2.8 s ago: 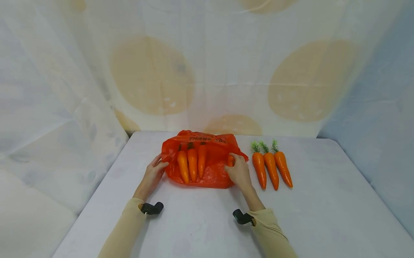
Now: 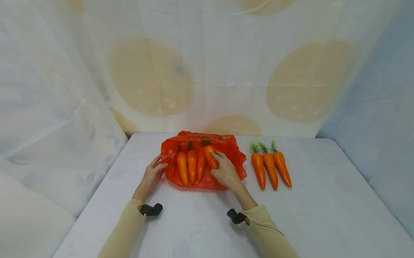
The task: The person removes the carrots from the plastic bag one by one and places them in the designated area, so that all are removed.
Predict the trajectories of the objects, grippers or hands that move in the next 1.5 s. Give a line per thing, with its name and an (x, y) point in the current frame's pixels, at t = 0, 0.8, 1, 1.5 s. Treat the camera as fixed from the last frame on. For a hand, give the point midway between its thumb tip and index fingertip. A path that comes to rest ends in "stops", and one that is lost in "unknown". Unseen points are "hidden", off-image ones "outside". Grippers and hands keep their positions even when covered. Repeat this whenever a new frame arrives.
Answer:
orange carrot with green top: (212, 158) (204, 160) (205, 160) (220, 154)
right hand: (213, 160) (208, 165) (210, 165) (227, 159)

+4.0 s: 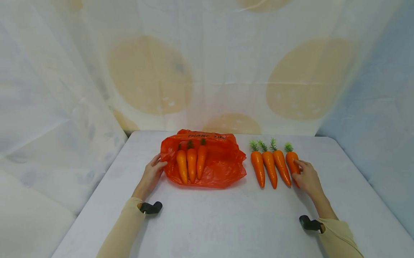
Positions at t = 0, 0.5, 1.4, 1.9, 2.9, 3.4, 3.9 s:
right hand: (296, 168) (294, 160) (253, 154) (225, 157) (196, 161) (197, 164) (204, 163)

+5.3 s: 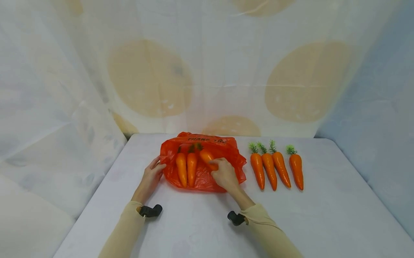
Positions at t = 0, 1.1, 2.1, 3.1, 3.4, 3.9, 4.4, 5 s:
orange carrot with green top: (210, 161) (203, 163) (224, 149) (290, 141) (301, 148) (308, 159) (303, 165) (305, 166)
right hand: (211, 167) (210, 174) (232, 159) (295, 150) (305, 156) (311, 165) (307, 173) (309, 169)

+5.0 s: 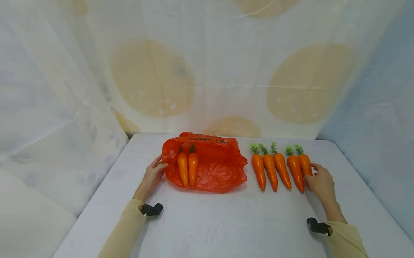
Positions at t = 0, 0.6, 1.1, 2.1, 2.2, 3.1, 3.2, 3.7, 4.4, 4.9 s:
right hand: (311, 171) (292, 158) (268, 154) (201, 166) (198, 167) (187, 175) (188, 174) (194, 171) (198, 167) (198, 167)

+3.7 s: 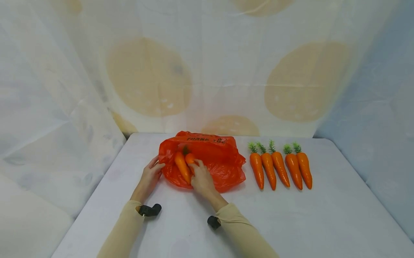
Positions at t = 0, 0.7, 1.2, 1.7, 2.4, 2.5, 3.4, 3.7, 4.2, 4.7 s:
orange carrot with green top: (193, 164) (195, 163) (195, 163) (193, 163) (197, 160) (200, 159) (262, 139) (279, 138) (302, 148) (316, 160)
right hand: (192, 171) (196, 167) (196, 167) (196, 167) (202, 167) (205, 165) (266, 145) (283, 145) (307, 153) (320, 165)

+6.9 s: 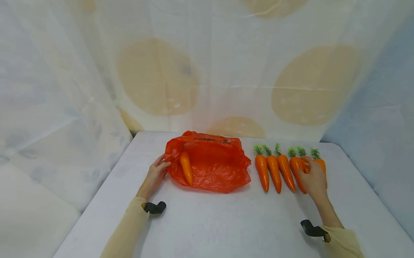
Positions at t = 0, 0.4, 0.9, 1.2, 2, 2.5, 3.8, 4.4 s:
light orange carrot with green top: (186, 166) (186, 166) (186, 166) (186, 166) (185, 166) (186, 165) (195, 161) (201, 165)
right hand: (301, 164) (286, 162) (253, 159) (229, 162) (186, 165) (184, 169) (198, 164) (205, 170)

